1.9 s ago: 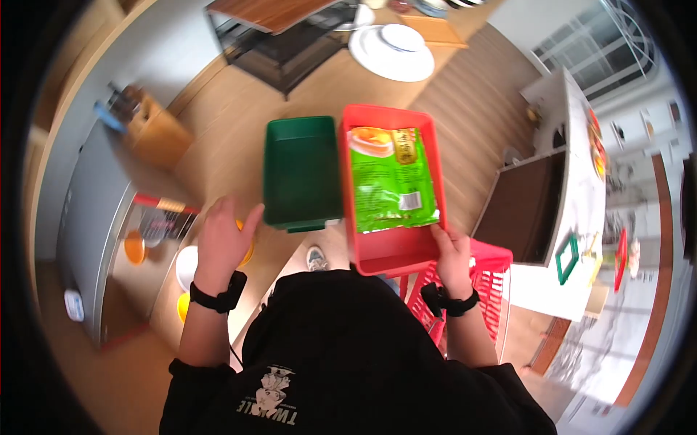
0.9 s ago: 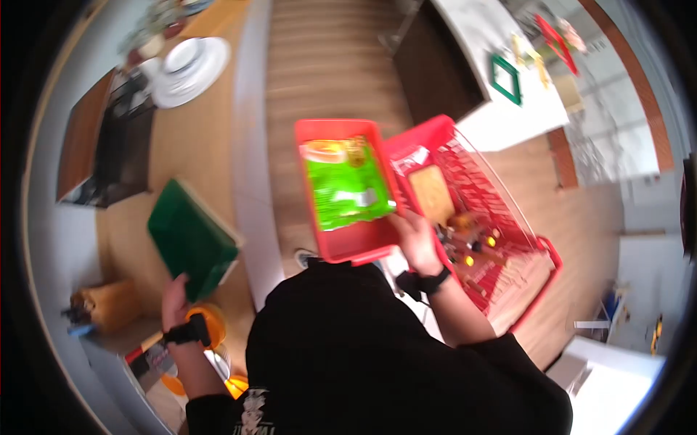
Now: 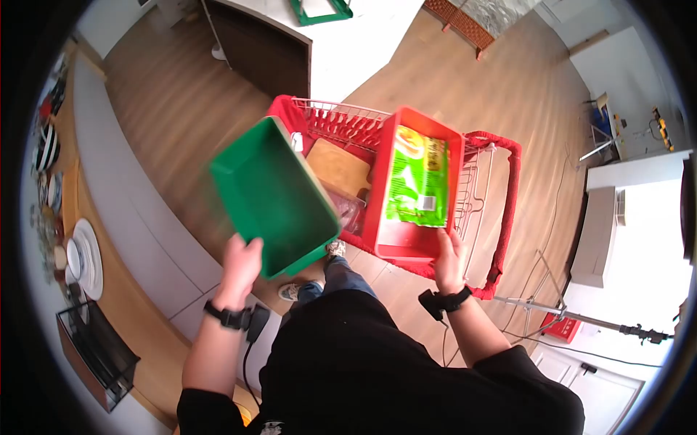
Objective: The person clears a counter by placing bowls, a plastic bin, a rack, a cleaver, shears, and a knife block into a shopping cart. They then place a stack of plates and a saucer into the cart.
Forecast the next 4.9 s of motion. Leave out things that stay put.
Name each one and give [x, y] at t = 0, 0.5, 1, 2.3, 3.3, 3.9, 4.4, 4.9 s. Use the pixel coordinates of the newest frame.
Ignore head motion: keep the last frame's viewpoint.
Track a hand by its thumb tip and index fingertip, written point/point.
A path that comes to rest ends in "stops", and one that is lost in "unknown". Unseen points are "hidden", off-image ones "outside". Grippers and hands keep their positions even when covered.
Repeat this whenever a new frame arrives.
red plastic bin with green packet: [415, 185] [443, 199] [446, 218] [412, 138] [329, 198] [336, 160] [344, 160] [346, 157]
green plastic bin: [274, 197] [337, 158] [345, 156] [342, 154] [342, 154] [342, 154] [342, 154] hidden
left hand: [255, 240]/[259, 236] [332, 176]/[334, 181] [349, 176]/[349, 176] [316, 223]/[312, 206] [283, 344]/[277, 342] [288, 349]/[284, 349] [293, 357]/[290, 357] [264, 366]/[273, 375]
right hand: [439, 231]/[431, 228] [458, 229]/[451, 227] [460, 242]/[452, 239] [441, 162]/[435, 163] [359, 181]/[355, 176] [370, 147]/[361, 141] [370, 145]/[369, 143] [357, 209]/[347, 197]

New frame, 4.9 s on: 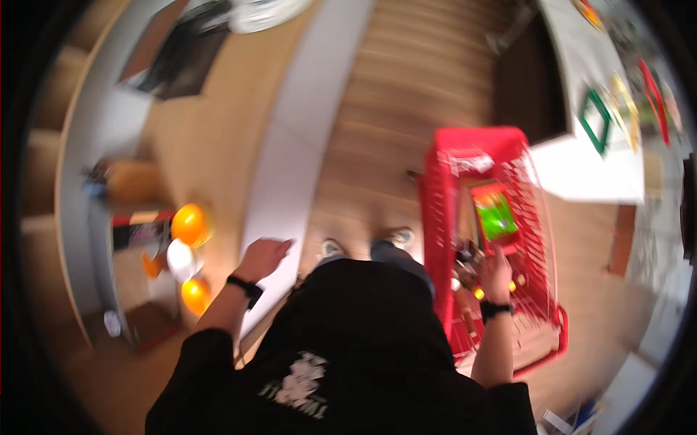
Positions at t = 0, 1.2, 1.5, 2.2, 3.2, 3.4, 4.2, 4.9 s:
orange plastic bowl: [190, 225] [198, 220] [235, 257] [272, 297] [498, 229] [495, 228] [490, 201] [490, 201]
orange plastic bowl: hidden hidden [247, 229] [264, 249] [369, 211] [363, 203] [371, 216] [476, 208]
yellow bowl: hidden hidden [241, 221] hidden hidden hidden [359, 185] [377, 211]
left hand: [290, 243]/[280, 254] [206, 233]/[201, 221] [224, 261]/[219, 229] [227, 301]/[281, 249] [367, 198]/[391, 192] [361, 187]/[381, 184] [363, 197]/[372, 195] [376, 201]/[380, 194]
right hand: [488, 259]/[494, 245] [350, 288]/[346, 283] [256, 292]/[256, 258] [295, 295]/[306, 268] [510, 238]/[507, 237] [500, 236]/[495, 239] [472, 212]/[470, 208] [497, 222]/[498, 218]

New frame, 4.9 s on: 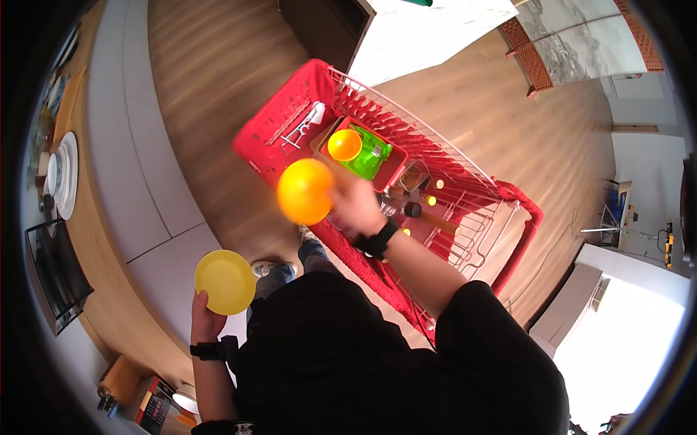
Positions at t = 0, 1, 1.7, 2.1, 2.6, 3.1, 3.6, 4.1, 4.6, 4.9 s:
orange plastic bowl: [306, 191] [371, 164] stops
yellow bowl: [225, 282] [225, 294] [333, 176] [324, 191] [311, 181] stops
orange plastic bowl: [217, 415] [217, 415] [217, 415] [217, 415] [217, 415] [217, 415] [220, 414] [217, 418] [216, 385] [232, 348]
left hand: [203, 294]/[215, 268] [207, 303]/[216, 281] [223, 316]/[227, 319] [231, 349]/[242, 354] [228, 365]/[239, 366] [213, 394]/[221, 395] [220, 422]/[218, 422] [216, 428]/[211, 422] [197, 421]/[195, 418] [194, 407]/[197, 403]
right hand: [332, 192]/[332, 184] [280, 242]/[279, 237] [352, 184]/[353, 186] [340, 199]/[345, 200] [333, 197]/[338, 184] [343, 230]/[341, 215] [334, 247]/[331, 228] [218, 370]/[207, 359] [210, 392]/[215, 387] [233, 355]/[238, 353]

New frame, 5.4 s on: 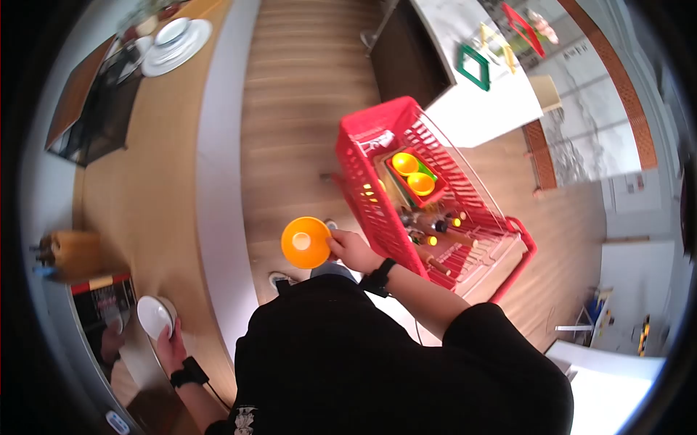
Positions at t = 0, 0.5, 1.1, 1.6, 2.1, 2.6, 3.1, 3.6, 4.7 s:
orange plastic bowl: [306, 243] [399, 186] [391, 193] [379, 188] [414, 139] stops
white plastic bowl: [156, 316] [221, 255] [308, 180] [344, 178] [366, 167] [387, 154] [400, 149] [398, 181] [373, 182]
white bowl with dark rim: [170, 307] [232, 249] [307, 192] hidden hidden hidden [333, 179] [328, 186] [331, 194]
left hand: [165, 326]/[163, 318] [224, 264]/[220, 253] [302, 186]/[293, 182] [330, 183]/[325, 175] [351, 174]/[348, 164] [353, 139]/[357, 153] [327, 148]/[347, 164] [317, 153]/[337, 167] [320, 161]/[340, 176]
right hand: [328, 239]/[325, 245] [413, 198]/[404, 201] [398, 201]/[398, 206] [386, 197]/[387, 202] [391, 156]/[391, 151] [392, 157]/[389, 155] [406, 157]/[402, 157] [406, 187]/[404, 194] [377, 195]/[380, 196]

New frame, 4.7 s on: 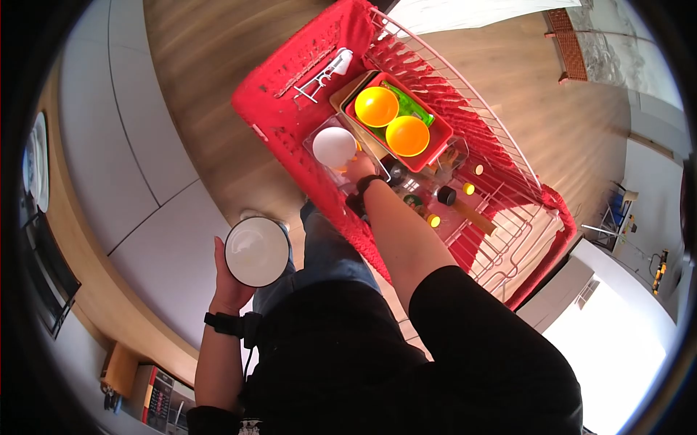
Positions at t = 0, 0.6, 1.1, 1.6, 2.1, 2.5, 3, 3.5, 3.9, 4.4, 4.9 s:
white bowl with dark rim: [257, 251] [279, 244] [315, 187] [336, 150] [325, 159] hidden hidden hidden hidden hidden hidden
wooden knife block: [119, 370] [119, 370] [119, 370] [119, 370] [119, 370] [119, 370] [119, 370] [116, 376] [117, 379] [117, 395] [115, 392]
left hand: [213, 236]/[255, 228] [234, 224]/[277, 217] [223, 227]/[248, 217] [157, 328]/[137, 324] [171, 327]/[147, 331] [155, 342]/[146, 342] [111, 378]/[123, 388] [112, 374]/[129, 385] [112, 367]/[132, 384] [104, 378]/[112, 391] [106, 391]/[103, 382]
right hand: [346, 160]/[352, 156] [307, 278]/[285, 207] [316, 227]/[338, 148] [330, 173]/[350, 129] [354, 171]/[355, 153] [349, 243]/[351, 213] [356, 227]/[356, 197] [360, 226]/[366, 196] [359, 223]/[369, 194] [358, 224]/[371, 196] [354, 228]/[364, 198]

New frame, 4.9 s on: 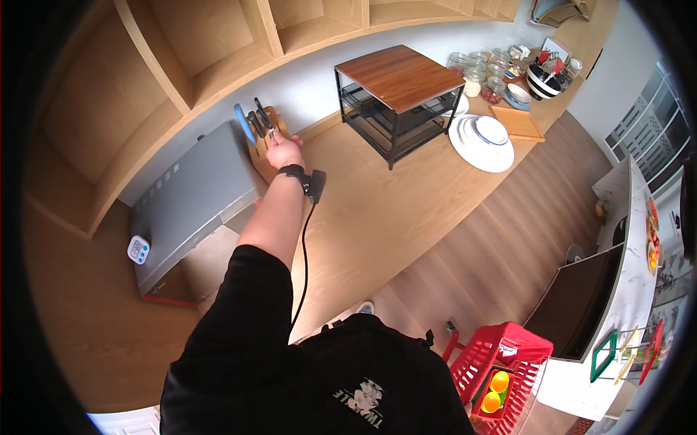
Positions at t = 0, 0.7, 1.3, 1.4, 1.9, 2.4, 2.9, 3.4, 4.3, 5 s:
wooden knife block: [269, 145] [342, 187] [349, 212] [351, 213] [350, 209] [356, 208] [357, 209] [358, 210] [388, 215] hidden
black-handled kitchen shears: [262, 113] [335, 160] [343, 192] [349, 198] [351, 194] [366, 192] [355, 189] [372, 167] [505, 353] [529, 431]
dark-handled cleaver: [256, 124] [325, 151] [338, 178] [342, 183] [342, 181] [351, 192] [343, 190] [343, 190] [354, 189] [465, 311]
left hand: [277, 131]/[285, 132] [331, 188]/[340, 191] [327, 212]/[337, 219] [332, 222]/[341, 232] [315, 221]/[311, 203] [296, 269]/[307, 258] [332, 241]/[332, 229] [331, 242]/[332, 228] [348, 180]/[348, 156] [452, 251]/[447, 240]
right hand: [456, 402]/[473, 399] [487, 369]/[495, 368] [421, 263]/[428, 239] [400, 241]/[407, 219] [388, 205]/[390, 201] [386, 187]/[385, 182] [360, 228]/[380, 175] [356, 200]/[392, 138] [523, 361]/[518, 348] outside/[523, 433]

